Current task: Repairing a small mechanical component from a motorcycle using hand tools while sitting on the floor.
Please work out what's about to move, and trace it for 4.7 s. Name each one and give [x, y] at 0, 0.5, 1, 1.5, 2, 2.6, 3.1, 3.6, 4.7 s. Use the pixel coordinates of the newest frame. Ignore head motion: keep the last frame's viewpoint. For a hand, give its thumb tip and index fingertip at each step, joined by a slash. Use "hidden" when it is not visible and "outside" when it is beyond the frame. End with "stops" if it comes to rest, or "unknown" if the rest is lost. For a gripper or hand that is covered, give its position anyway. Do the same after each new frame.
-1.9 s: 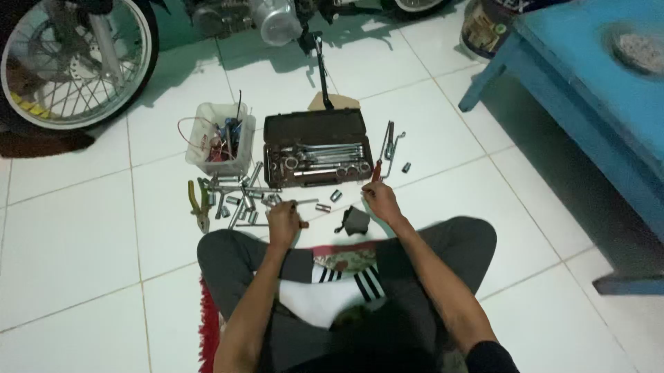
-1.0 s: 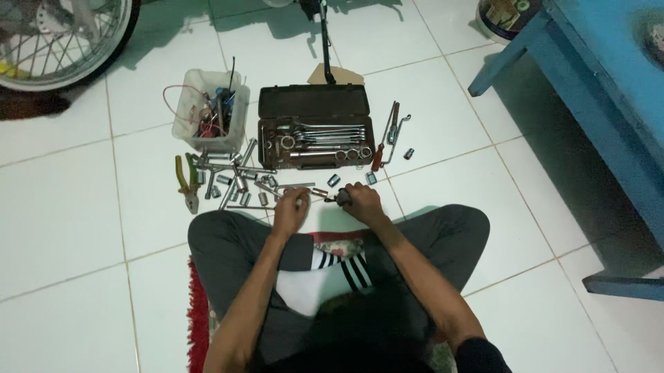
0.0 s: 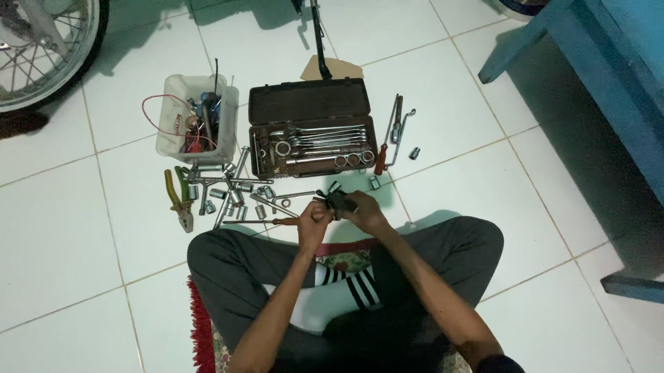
small black component: [338, 203] [336, 205] [340, 210] [348, 210] [348, 210] [348, 210] [341, 209] [345, 210] [384, 166]
chrome socket: [373, 182] [373, 182] [373, 182] [373, 182] [370, 182] [349, 185] stops
left hand: [331, 209]/[327, 208] [332, 218]/[328, 217] [322, 208]/[319, 213] [340, 191]/[332, 181] [339, 194]/[335, 182] [336, 195]/[335, 178] [322, 213]/[321, 214] [337, 217]/[329, 211] [340, 195]/[338, 177]
right hand: [340, 210]/[343, 200] [335, 221]/[338, 206] [352, 205]/[351, 195] [377, 189]/[382, 186] [370, 185]/[370, 176] [352, 188]/[348, 178] [349, 208]/[351, 196] [349, 207]/[353, 201] [387, 166]/[389, 165]

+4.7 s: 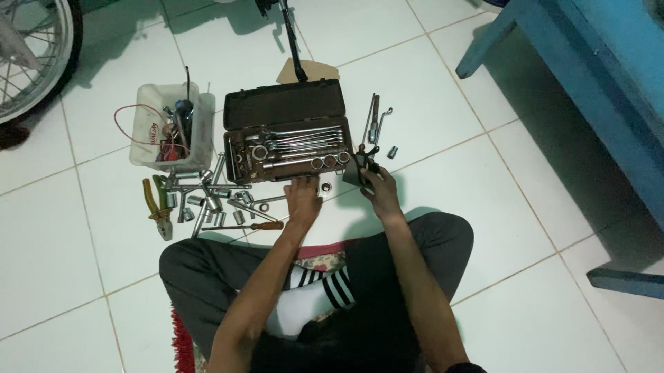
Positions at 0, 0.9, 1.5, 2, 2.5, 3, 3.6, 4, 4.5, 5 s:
small black component: [358, 169] [349, 172] [348, 173] [348, 173] [347, 172] [353, 181] [351, 180] [323, 193] [293, 208] [288, 219]
chrome socket: hidden [299, 184] [297, 178] [287, 171] [298, 179] [304, 195] [305, 198] [305, 199] [278, 209] [279, 217]
left hand: [319, 199]/[317, 181] [303, 197]/[292, 178] [303, 186]/[287, 171] [282, 179]/[289, 165] [298, 186]/[297, 171] [308, 202]/[302, 192] [327, 195]/[325, 188] [311, 207]/[304, 197] [283, 213]/[278, 205] [277, 220]/[277, 206]
right hand: [361, 168]/[365, 167] [351, 176]/[355, 169] [350, 176]/[355, 168] [350, 176]/[356, 169] [350, 175]/[354, 167] [356, 184]/[359, 176] [354, 183]/[359, 174] [328, 200]/[326, 180] [295, 216]/[295, 198] [290, 224]/[290, 209]

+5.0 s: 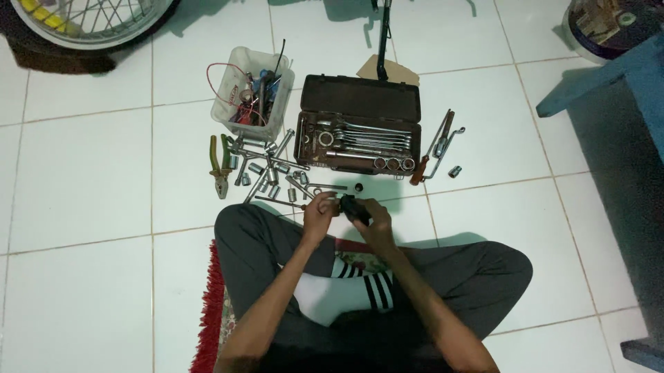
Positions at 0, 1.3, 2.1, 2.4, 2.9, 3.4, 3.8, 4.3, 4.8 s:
left hand: [331, 207]/[334, 194] [347, 211]/[339, 194] stops

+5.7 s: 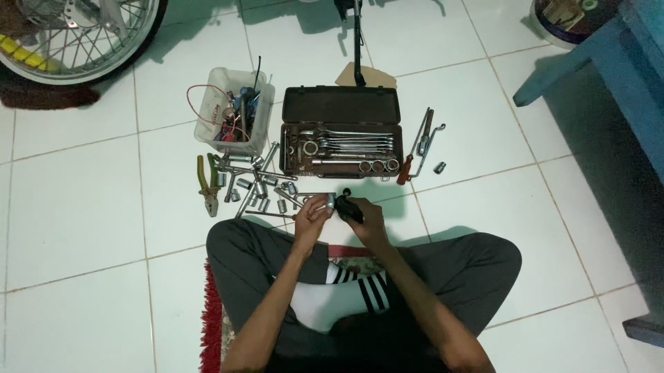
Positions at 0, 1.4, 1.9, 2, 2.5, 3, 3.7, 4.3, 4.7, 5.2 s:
chrome socket: [331, 201] [336, 206] [335, 206] [338, 208] [336, 206] [335, 203] [332, 206] [336, 215] [331, 205] [334, 204]
left hand: [330, 210]/[323, 195] [335, 215]/[331, 197] [337, 215]/[331, 198] [339, 218]/[332, 200] [335, 215]/[330, 199] [334, 213]/[329, 197] [335, 213]/[328, 198] [343, 223]/[343, 209] [334, 212]/[326, 197] [338, 212]/[330, 195]

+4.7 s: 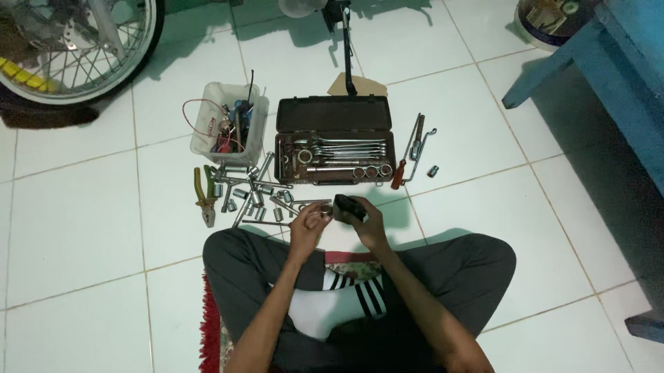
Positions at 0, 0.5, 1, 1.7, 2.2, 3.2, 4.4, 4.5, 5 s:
small black component: [349, 209] [348, 210] [344, 217] [346, 210] [342, 214] [343, 212] [343, 210] [342, 211] [337, 219]
right hand: [346, 214]/[347, 197] [345, 212]/[346, 200] [339, 220]/[340, 208] [342, 213]/[345, 198] [341, 218]/[337, 206] [341, 215]/[340, 207] [345, 210]/[343, 202] [341, 215]/[339, 206] [337, 220]/[333, 211]

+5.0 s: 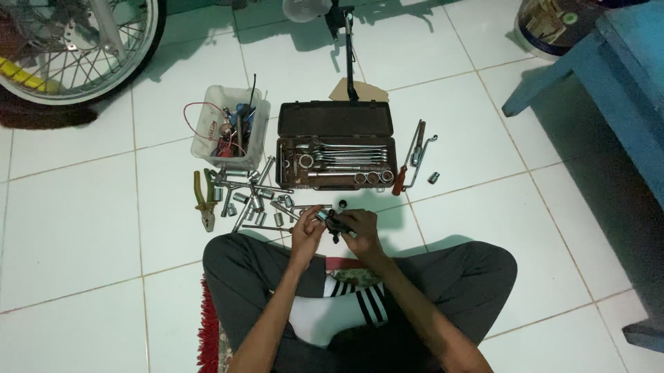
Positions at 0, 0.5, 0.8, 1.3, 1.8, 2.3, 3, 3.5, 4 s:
left hand: [325, 223]/[319, 206] [327, 223]/[319, 211] [325, 222]/[319, 212] [331, 225]/[326, 207] [331, 226]/[327, 210] [329, 224]/[324, 212] [334, 226]/[327, 211] [337, 229]/[334, 215] [323, 221]/[321, 210]

